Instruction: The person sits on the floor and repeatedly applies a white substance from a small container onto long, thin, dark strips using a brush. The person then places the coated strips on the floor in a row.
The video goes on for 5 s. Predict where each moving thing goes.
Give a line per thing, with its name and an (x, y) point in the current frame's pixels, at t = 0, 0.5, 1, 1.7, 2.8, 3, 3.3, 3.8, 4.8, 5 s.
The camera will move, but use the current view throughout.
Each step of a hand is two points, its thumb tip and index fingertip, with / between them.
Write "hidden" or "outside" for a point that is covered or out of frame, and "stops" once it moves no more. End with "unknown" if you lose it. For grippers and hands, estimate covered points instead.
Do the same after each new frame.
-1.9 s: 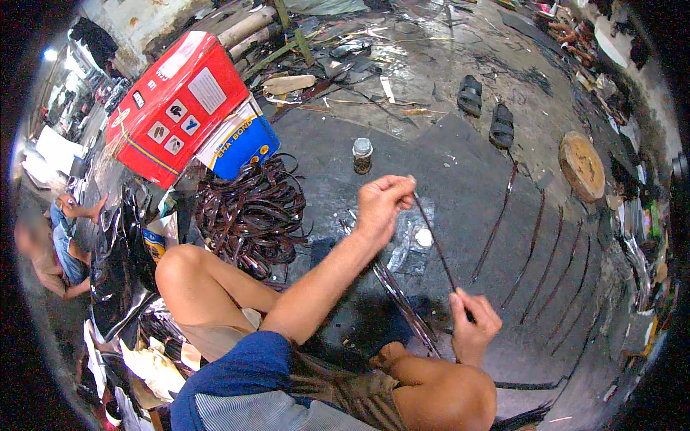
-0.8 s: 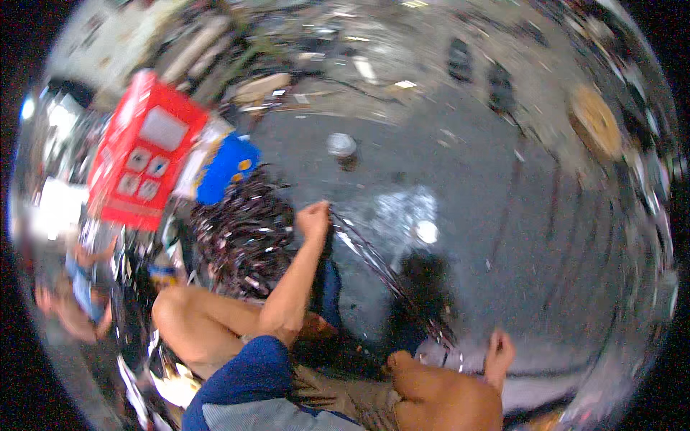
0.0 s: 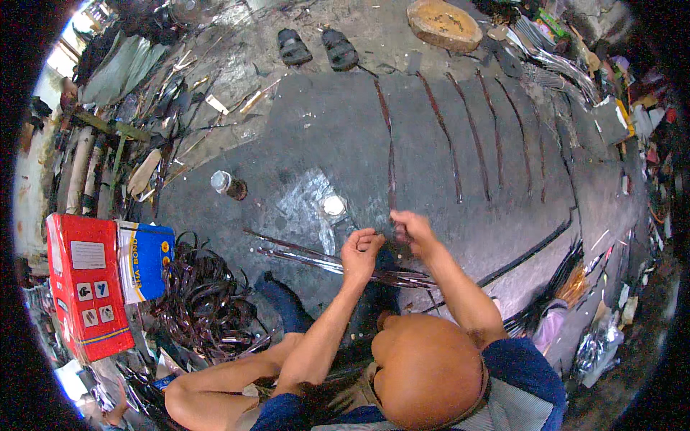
thin dark brown strip: (390, 151) (382, 174) (381, 197) (331, 232) (346, 266) hidden hidden hidden hidden hidden
thin dark brown strip: (445, 131) (445, 131) (445, 131) (445, 131) (445, 131) (445, 132) (444, 135) (427, 192) (422, 237) (375, 264)
left hand: (379, 240)/(375, 236) (358, 243)/(357, 238) (339, 231)/(335, 226) (243, 199)/(247, 195) (254, 236)/(247, 242) (267, 237)/(253, 233) (357, 236)/(354, 227) (385, 241)/(381, 236) (317, 226)/(318, 224) (262, 217)/(266, 215)
right hand: (394, 213)/(393, 221) (366, 254)/(361, 222) (352, 247)/(352, 229) (347, 249)/(347, 239) (453, 230)/(462, 233) (453, 193)/(464, 189) (451, 197)/(450, 191) (392, 250)/(392, 234) (365, 258)/(366, 247) (369, 273)/(369, 263)

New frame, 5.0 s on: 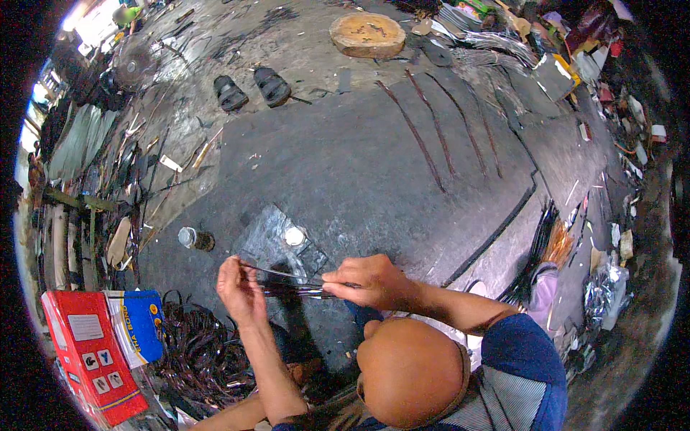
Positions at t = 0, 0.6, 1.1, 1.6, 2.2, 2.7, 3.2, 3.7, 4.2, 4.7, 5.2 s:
thin dark brown strip: (323, 281) (320, 294) (314, 271) stops
thin dark brown strip: (416, 134) (416, 134) (417, 132) (397, 189) (384, 220) (373, 236) (341, 288) (311, 295) hidden hidden hidden
thin dark brown strip: (437, 121) (437, 121) (437, 121) (437, 121) (437, 121) (437, 121) (437, 121) (437, 121) (431, 114) (382, 184) (354, 224)
left hand: (228, 262)/(231, 260) (217, 285)/(223, 291) (227, 279)/(215, 283) (366, 270)/(359, 256) (338, 264)/(337, 261) (314, 261)/(312, 260) (218, 264)/(221, 265) (212, 290)/(220, 297) (249, 280)/(240, 276) (361, 257)/(354, 252) (321, 254)/(316, 248)
right hand: (333, 291)/(331, 282) (414, 294)/(417, 291) (438, 188)/(449, 183) (392, 246)/(395, 241) (351, 276)/(349, 263) (333, 276)/(332, 267) (362, 302)/(358, 292) (437, 281)/(441, 279) (445, 165)/(456, 160) (378, 226)/(374, 224) (335, 249)/(332, 240)

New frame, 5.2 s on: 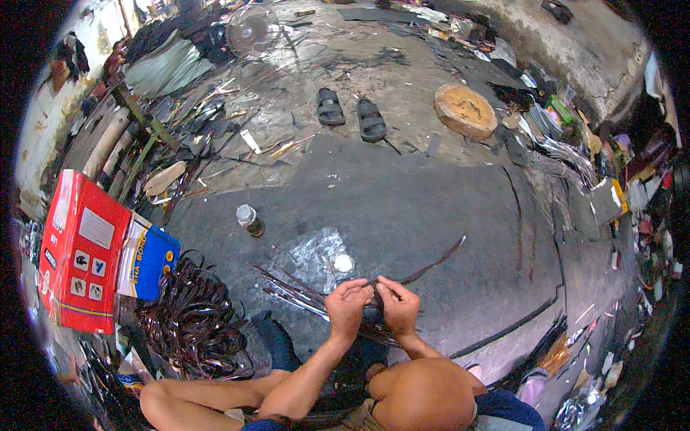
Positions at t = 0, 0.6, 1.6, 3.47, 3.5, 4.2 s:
thin dark brown strip: (418, 274) (415, 284) (366, 286) (371, 328) (373, 327) hidden
left hand: (367, 287)/(364, 281) (357, 285)/(357, 281) (305, 250)/(304, 249) (251, 271)/(254, 275) (245, 273)/(248, 278) (331, 288)/(329, 283)
right hand: (381, 289)/(380, 280) (367, 296)/(366, 281) (354, 288)/(355, 279) (417, 364)/(417, 363) (420, 357)/(422, 356) (505, 271)/(505, 273)

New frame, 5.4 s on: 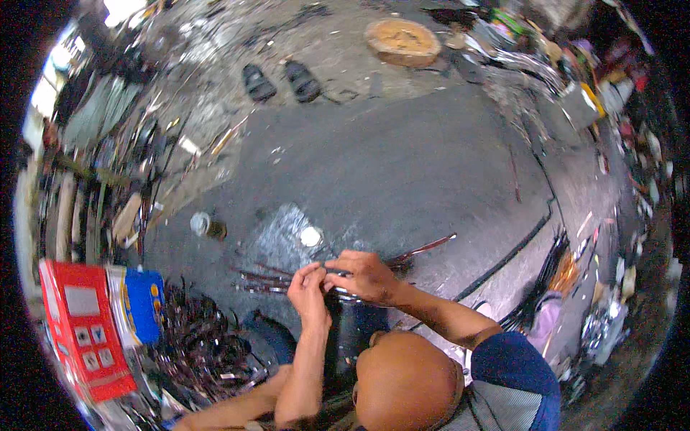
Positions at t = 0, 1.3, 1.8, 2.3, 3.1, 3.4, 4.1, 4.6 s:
thin dark brown strip: (388, 262) (307, 299) (341, 302) hidden hidden hidden hidden hidden
thin dark brown strip: (514, 167) (514, 167) (514, 167) (515, 156) (435, 230) (411, 247) (363, 263) (300, 267)
left hand: (320, 270)/(316, 264) (224, 269)/(226, 274) (240, 275)/(243, 280) (235, 275)/(225, 272) (370, 266)/(366, 258) (340, 263)/(337, 261) (291, 247)/(292, 244) (210, 241)/(215, 242)
right hand: (333, 282)/(331, 267) (403, 310)/(403, 303) (456, 283)/(457, 284) (516, 198)/(521, 199) (375, 273)/(377, 265) (353, 276)/(352, 261) (326, 266)/(328, 255) (371, 289)/(374, 282)

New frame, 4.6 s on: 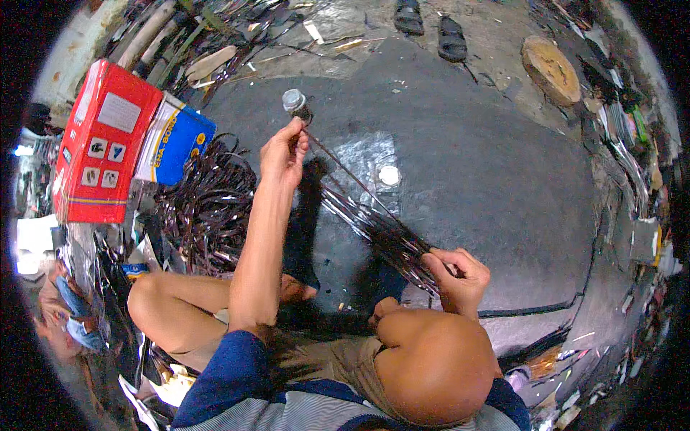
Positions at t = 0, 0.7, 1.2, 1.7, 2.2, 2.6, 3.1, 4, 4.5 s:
thin dark brown strip: hidden hidden hidden (373, 218) (387, 176) (367, 152) (342, 167) (392, 156) (451, 200)
thin dark brown strip: (372, 195) (375, 240) (371, 243) hidden hidden hidden hidden hidden hidden
small glue bottle with whitish cap: (298, 107) (298, 107) (298, 107) (298, 107) (298, 107) (298, 107) (306, 101) (454, 178) (524, 193)
left hand: (298, 120)/(302, 123) (292, 156)/(289, 159) (288, 177)/(287, 180) (385, 210)/(386, 200) (372, 177)/(366, 179) (319, 166)/(314, 164) (287, 177)/(279, 173) (391, 153)/(389, 154) (444, 194)/(444, 195)
right hand: (429, 256)/(435, 251) (459, 311)/(462, 309) (493, 298)/(497, 290) (400, 222)/(405, 219) (452, 154)/(450, 151) (359, 126)/(365, 96) (304, 100)/(317, 93) (473, 178)/(449, 170) (539, 193)/(530, 177)

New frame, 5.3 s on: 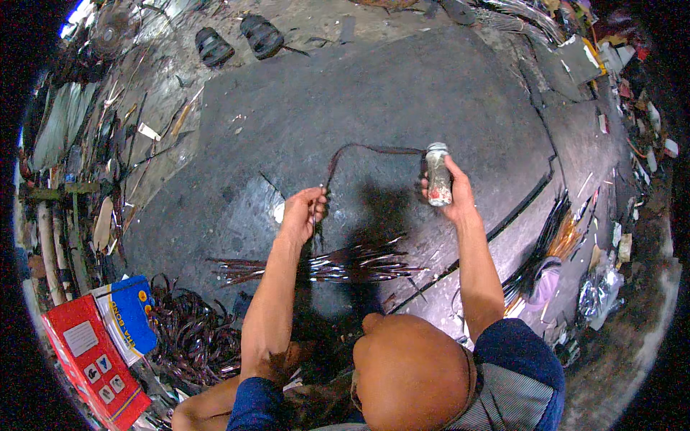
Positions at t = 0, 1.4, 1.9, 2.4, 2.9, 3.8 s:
thin dark brown strip: (345, 149) (294, 191) (274, 113) (356, 103) (326, 166) (327, 163)
small glue bottle with whitish cap: (438, 175) (385, 170) (428, 175) (466, 173) (392, 152) (346, 135)
left hand: (318, 194)/(325, 197) (258, 219)/(255, 216) (269, 123)/(267, 123) (339, 115)/(337, 115) (297, 188)/(296, 188) (296, 188)/(294, 190)
right hand: (443, 162)/(431, 162) (410, 162)/(411, 155) (462, 164)/(435, 162) (477, 171)/(468, 169) (386, 158)/(402, 146) (346, 142)/(361, 125)

